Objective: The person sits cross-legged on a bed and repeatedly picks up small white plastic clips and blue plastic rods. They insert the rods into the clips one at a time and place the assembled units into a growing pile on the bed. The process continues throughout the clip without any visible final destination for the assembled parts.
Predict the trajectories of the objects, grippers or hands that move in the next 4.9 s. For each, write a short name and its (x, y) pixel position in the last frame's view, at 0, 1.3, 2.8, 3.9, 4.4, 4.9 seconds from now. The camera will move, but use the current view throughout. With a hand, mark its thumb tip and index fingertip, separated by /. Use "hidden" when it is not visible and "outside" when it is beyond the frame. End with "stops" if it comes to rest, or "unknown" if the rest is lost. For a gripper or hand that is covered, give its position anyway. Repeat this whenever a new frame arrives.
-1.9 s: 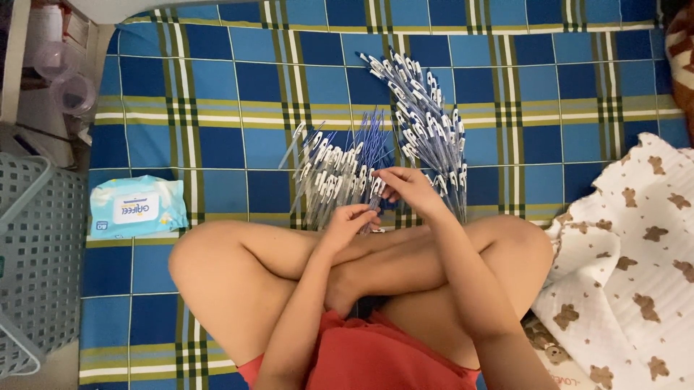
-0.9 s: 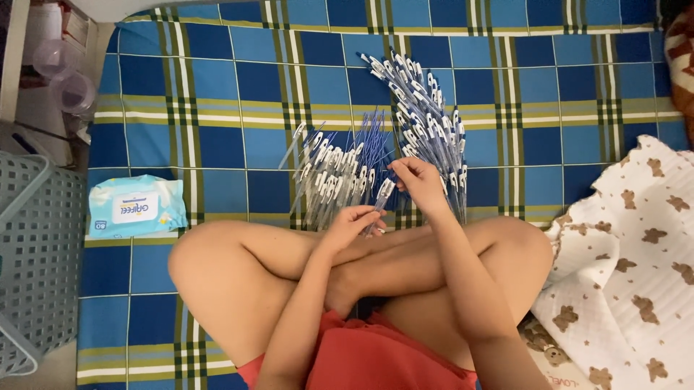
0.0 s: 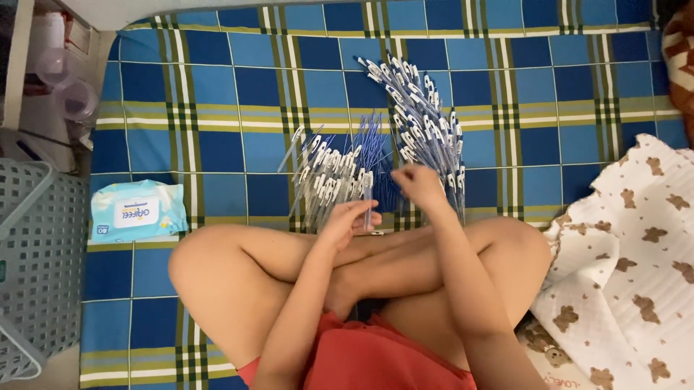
bunch of clear pen barrels with white clips: hidden hidden (365, 195) (379, 200) stops
bunch of blue pen refill rods: hidden hidden hidden (388, 169) (403, 167) (404, 163)
left hand: (370, 202)/(377, 202) (371, 212)/(359, 216) (374, 206)/(372, 203) (376, 210)/(379, 209) (378, 211)/(381, 208) (377, 209)/(378, 204)
right hand: (390, 172)/(391, 178) (412, 174)/(424, 160) (360, 191)/(366, 188) (392, 157)/(386, 158) (421, 135)/(416, 136) (419, 138)/(420, 141)

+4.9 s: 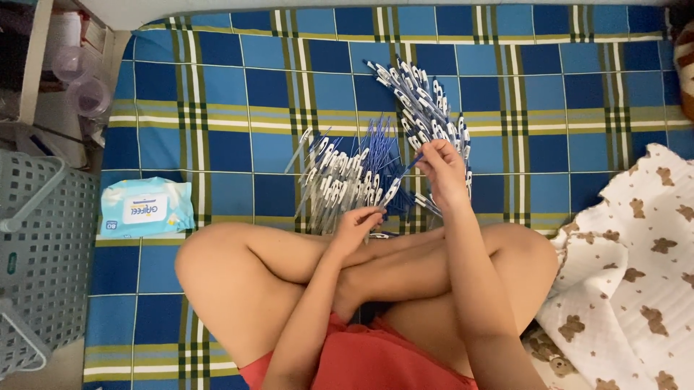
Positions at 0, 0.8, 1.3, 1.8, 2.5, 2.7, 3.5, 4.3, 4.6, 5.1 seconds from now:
bunch of clear pen barrels with white clips: (384, 203) (385, 202) (383, 201) (386, 202) (381, 191) (381, 195) (369, 211) hidden hidden hidden
bunch of blue pen refill rods: (410, 167) (419, 157) (403, 173) (414, 162) (398, 187) (399, 186) hidden hidden hidden hidden
left hand: (381, 212)/(383, 207) (380, 212)/(382, 205) (379, 210)/(380, 205) (381, 213)/(383, 208) (382, 195)/(389, 195) (384, 199)/(391, 200) (359, 216)/(348, 212) (377, 221)/(381, 214) stops
right hand: (425, 143)/(426, 146) (434, 140)/(429, 139) (396, 166)/(399, 172) (428, 144)/(417, 146) (395, 182)/(398, 177) (398, 180)/(402, 176) (421, 198)/(429, 198) (378, 175)/(376, 176) (385, 178)/(388, 183) (395, 179)/(393, 181)

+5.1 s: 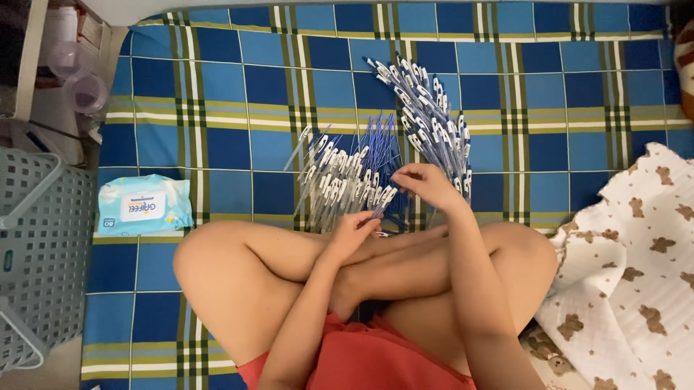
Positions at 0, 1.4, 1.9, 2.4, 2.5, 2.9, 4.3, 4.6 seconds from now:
bunch of blue pen refill rods: (395, 180) (395, 169) (390, 174) (417, 160) (396, 169) (389, 178) (394, 171) (418, 162)
left hand: (378, 220)/(381, 214) (374, 214)/(386, 209) (372, 210)/(381, 206) (373, 212)/(382, 208) (373, 212)/(380, 206) (372, 212)/(378, 205) (378, 218)/(389, 214) (375, 207)/(382, 204)
right hand: (395, 176)/(392, 178) (397, 164)/(396, 156) (388, 170)/(389, 172) (428, 140)/(421, 142) (400, 155)/(398, 157) (385, 172)/(390, 172) (399, 160)/(390, 164) (424, 146)/(419, 147)

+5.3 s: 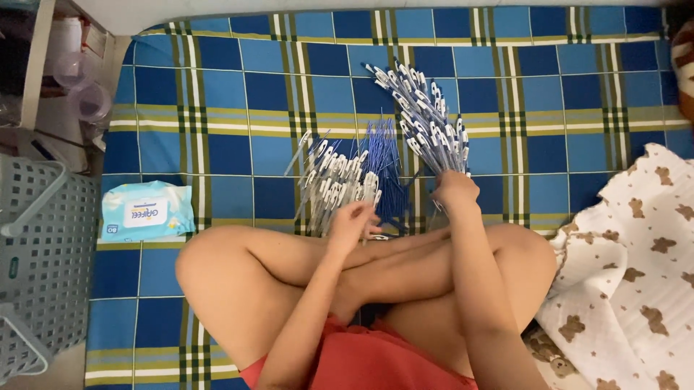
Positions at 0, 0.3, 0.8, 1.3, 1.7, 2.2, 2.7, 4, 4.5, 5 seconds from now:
left hand: (373, 207)/(372, 202) (352, 215)/(344, 201) (373, 212)/(368, 205) (373, 210)/(383, 208) (367, 210)/(385, 210) (370, 187)/(381, 189) (368, 195)/(376, 211) (375, 209)/(374, 198) (369, 204)/(377, 202) (369, 204)/(386, 206)
right hand: (435, 196)/(437, 193) (429, 195)/(435, 192) (380, 175)/(374, 180) (395, 162)/(382, 166) (390, 163)/(375, 166) (387, 179)/(390, 181) (440, 189)/(443, 190) (385, 168)/(382, 167) (397, 165)/(391, 151) (400, 161)/(393, 150)

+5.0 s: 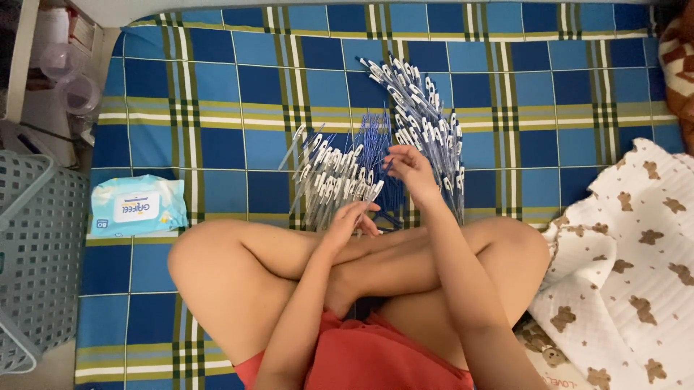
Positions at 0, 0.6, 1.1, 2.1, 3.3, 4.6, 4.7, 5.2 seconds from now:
clear pen barrel with white clip: (370, 202) (366, 185) hidden hidden hidden hidden hidden hidden
clear pen barrel with white clip: hidden hidden hidden (432, 196) (376, 209) hidden hidden hidden
clear pen barrel with white clip: hidden hidden hidden hidden hidden hidden (441, 196) (411, 207)
left hand: (364, 202)/(381, 204) (370, 184)/(362, 174) (370, 197)/(363, 178) (372, 206)/(375, 201) (376, 211)/(386, 209) (359, 211)/(350, 214) (357, 211)/(345, 213) (382, 211)/(378, 200)
right hand: (394, 159)/(388, 148) (378, 194)/(381, 189) (444, 185)/(453, 188) (427, 201)/(437, 208) (401, 169)/(393, 162) (436, 198)/(442, 193) (438, 203)/(444, 199) (434, 192)/(431, 192)

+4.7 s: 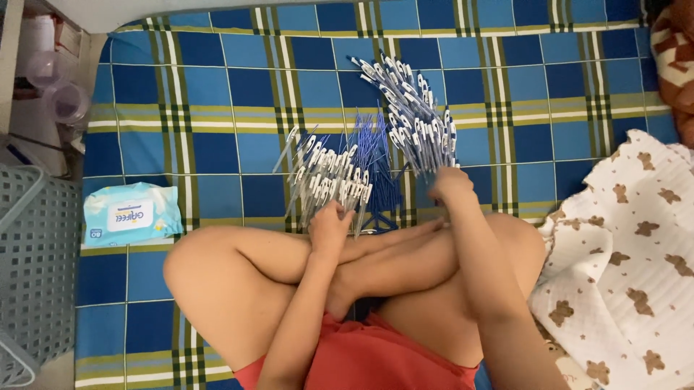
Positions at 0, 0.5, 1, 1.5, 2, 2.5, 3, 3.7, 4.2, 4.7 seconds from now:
clear pen barrel with white clip: (437, 193) (407, 205) (386, 205) (378, 204) (366, 186) (367, 185) hidden hidden hidden hidden
clear pen barrel with white clip: hidden hidden hidden hidden hidden hidden (436, 169) (376, 204) stops
blue pen refill rod: hidden hidden (402, 187) (407, 172) (405, 175) hidden hidden hidden hidden hidden
blue pen refill rod: hidden hidden hidden hidden hidden hidden hidden (392, 183) (400, 178) (408, 166)
left hand: (353, 210)/(341, 213) (379, 210)/(374, 199) (383, 219)/(385, 202) (375, 212)/(382, 210) (368, 191)/(378, 197) (368, 193)/(380, 199) (355, 213)/(345, 202) (376, 217)/(374, 209) (369, 215)/(371, 210) (368, 216)/(369, 210)
right hand: (435, 199)/(440, 195) (430, 190)/(426, 189) (404, 182)/(405, 171) (421, 161)/(423, 151) (417, 178)/(418, 173) (446, 197)/(451, 190) (424, 170)/(438, 163) (392, 178)/(391, 172) (413, 162)/(404, 154) (416, 143)/(420, 136)

